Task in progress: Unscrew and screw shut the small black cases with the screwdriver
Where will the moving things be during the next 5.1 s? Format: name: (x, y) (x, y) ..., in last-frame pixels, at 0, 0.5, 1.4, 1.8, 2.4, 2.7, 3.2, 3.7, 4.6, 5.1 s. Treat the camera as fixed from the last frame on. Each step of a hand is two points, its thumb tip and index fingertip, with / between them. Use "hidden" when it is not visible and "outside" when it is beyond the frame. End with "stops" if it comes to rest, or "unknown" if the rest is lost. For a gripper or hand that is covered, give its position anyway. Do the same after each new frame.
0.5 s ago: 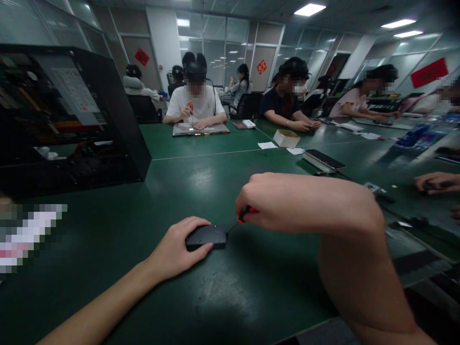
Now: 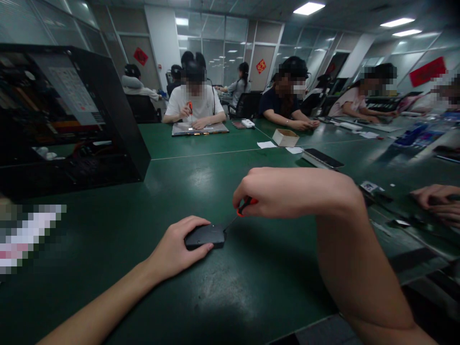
orange and black screwdriver: (241, 211) (246, 223) (249, 218) (244, 221) (242, 216) (239, 219) (239, 220) (232, 223) (238, 223) (230, 217)
small black case with green circuit board: (206, 241) (207, 240) (207, 237) (209, 241) (207, 238) (209, 239) (211, 242) (215, 246) stops
flat black case lid: (206, 234) (206, 233) (206, 230) (208, 234) (206, 231) (208, 232) (210, 234) (214, 239) stops
left hand: (210, 244)/(212, 227) (214, 241)/(212, 225) (213, 239)/(212, 224) (212, 245)/(214, 226) (208, 244)/(207, 225) (209, 246)/(210, 226) (212, 248)/(212, 228) (216, 255)/(216, 229) stops
right hand: (247, 209)/(240, 216) (242, 232)/(247, 230) (242, 228)/(251, 226) (236, 230)/(247, 228) (236, 225)/(240, 223) (237, 226)/(236, 221) (238, 226)/(237, 221) (234, 228)/(229, 223) (243, 228)/(241, 225) (233, 237)/(226, 220)

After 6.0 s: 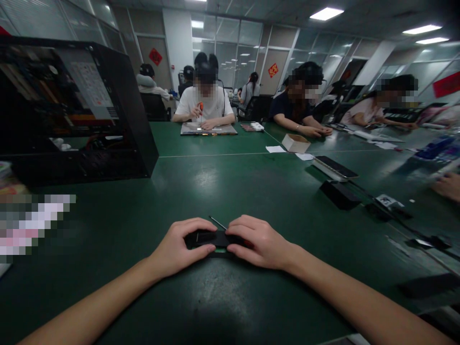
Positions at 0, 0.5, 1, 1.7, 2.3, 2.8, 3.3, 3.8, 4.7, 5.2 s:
small black case with green circuit board: (221, 248) (220, 250) (219, 248) (219, 244) (217, 240) (217, 241) (217, 247) (346, 219) (384, 238) (384, 238)
flat black case lid: (220, 240) (219, 239) (218, 236) (217, 235) (202, 220) (201, 220) (199, 225) (202, 230) (222, 243) (221, 261)
left hand: (213, 246)/(218, 233) (213, 247)/(217, 237) (206, 239)/(211, 230) (205, 238)/(209, 232) (191, 210)/(192, 218) (196, 216)/(196, 215) (196, 218)/(197, 221) (198, 226)/(203, 225) (214, 240)/(217, 235) (215, 242)/(222, 235)
right hand: (230, 251)/(225, 238) (229, 252)/(225, 239) (232, 245)/(226, 238) (231, 251)/(227, 235) (232, 242)/(227, 227) (216, 261)/(211, 229) (218, 262)/(211, 237) (343, 227)/(347, 213) (298, 239)/(294, 217) (227, 253)/(215, 238)

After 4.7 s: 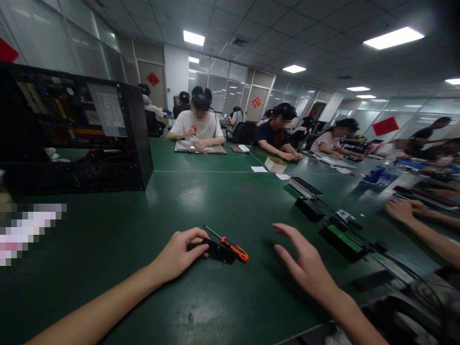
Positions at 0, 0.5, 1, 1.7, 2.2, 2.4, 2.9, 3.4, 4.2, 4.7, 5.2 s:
flat black case lid: (215, 250) (214, 267) (252, 275) (341, 236) stops
left hand: (209, 247)/(211, 244) (210, 249)/(215, 243) (210, 246)/(217, 243) (212, 249)/(214, 258) (212, 250)/(215, 259) (213, 250)/(215, 259) (213, 253)/(216, 260) (213, 256)/(216, 262) stops
right hand: (278, 245)/(275, 227) (221, 257)/(209, 247) (255, 264)/(245, 251) (337, 234)/(334, 228) (339, 235)/(336, 231) (338, 237)/(334, 230) (332, 237)/(333, 228) (347, 215)/(346, 219) (323, 221)/(325, 223) (319, 219)/(324, 226) (315, 221)/(325, 229)

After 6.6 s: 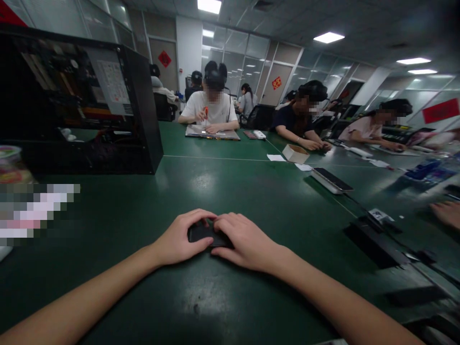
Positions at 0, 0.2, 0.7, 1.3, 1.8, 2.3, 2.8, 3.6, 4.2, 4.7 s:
orange and black screwdriver: (238, 233) (238, 232) (236, 215) (235, 225) (233, 228) (233, 228) (243, 206) (246, 200) (254, 233) (249, 233)
small black case: (211, 236) (207, 228) (210, 225) (211, 224) (211, 223) (211, 224) (212, 224) (211, 222) stops
left hand: (213, 238)/(218, 223) (211, 229)/(215, 222) (210, 230)/(216, 219) (214, 236)/(205, 201) (212, 228)/(204, 204) (213, 234)/(205, 203) (216, 245)/(206, 200) (214, 241)/(204, 199) stops
right hand: (213, 255)/(215, 234) (232, 240)/(230, 222) (224, 222)/(221, 216) (218, 239)/(227, 233) (220, 232)/(226, 239) (219, 237)/(228, 242) (233, 206)/(235, 213) (253, 205)/(254, 200) (267, 248)/(265, 255) (264, 247)/(258, 252)

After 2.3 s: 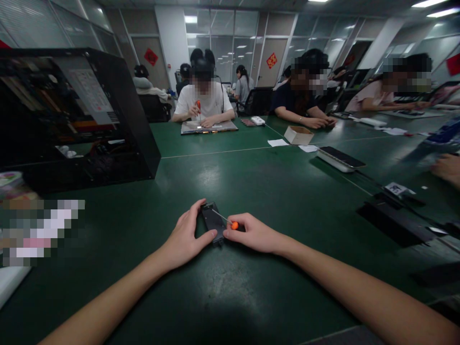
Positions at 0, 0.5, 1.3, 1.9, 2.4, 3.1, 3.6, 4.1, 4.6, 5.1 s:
orange and black screwdriver: (235, 225) (243, 201) (243, 196) (251, 233) (246, 233) (250, 226) (240, 223) (239, 222) (240, 218) (242, 216)
small black case: (213, 222) (214, 223) (213, 221) (210, 218) (210, 219) (209, 218) (200, 209) stops
left hand: (216, 232)/(206, 202) (221, 243)/(206, 199) (219, 239)/(203, 198) (217, 236)/(199, 195) (217, 237)/(201, 196) (216, 235)/(201, 194) (209, 223)/(190, 189) (208, 222)/(189, 188) stops
right hand: (222, 235)/(232, 239) (234, 202)/(237, 208) (253, 199)/(252, 194) (269, 246)/(265, 255) (265, 245)/(257, 252) (264, 227)/(251, 216) (247, 233)/(240, 222) (247, 227)/(241, 210) (248, 227)/(245, 213) (243, 226)/(243, 218)

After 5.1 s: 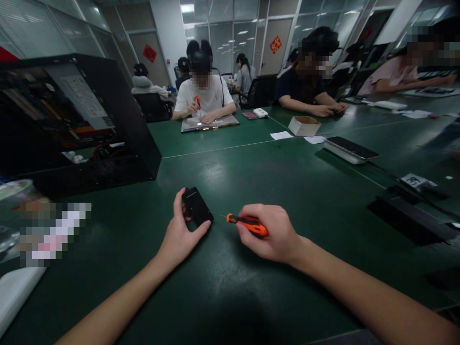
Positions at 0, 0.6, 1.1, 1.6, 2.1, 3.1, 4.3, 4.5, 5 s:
orange and black screwdriver: (236, 219) (229, 220) (224, 220) (224, 219) (221, 224) (224, 222) (236, 222) stops
small black case: (198, 208) (196, 208) (197, 209) (198, 209) (198, 208) (199, 209) (197, 216) stops
left hand: (207, 220)/(185, 188) (203, 217)/(186, 187) (204, 220)/(189, 188) (205, 220)/(189, 188) (205, 220)/(188, 188) (205, 220)/(190, 189) (204, 223)/(207, 205) stops
right hand: (239, 228)/(239, 220) (236, 230)/(237, 225) (231, 231)/(233, 226) (230, 230)/(233, 224) (231, 242)/(224, 238) (238, 235)/(223, 234) (237, 220)/(243, 227) (240, 219)/(244, 226) (238, 214)/(239, 220)

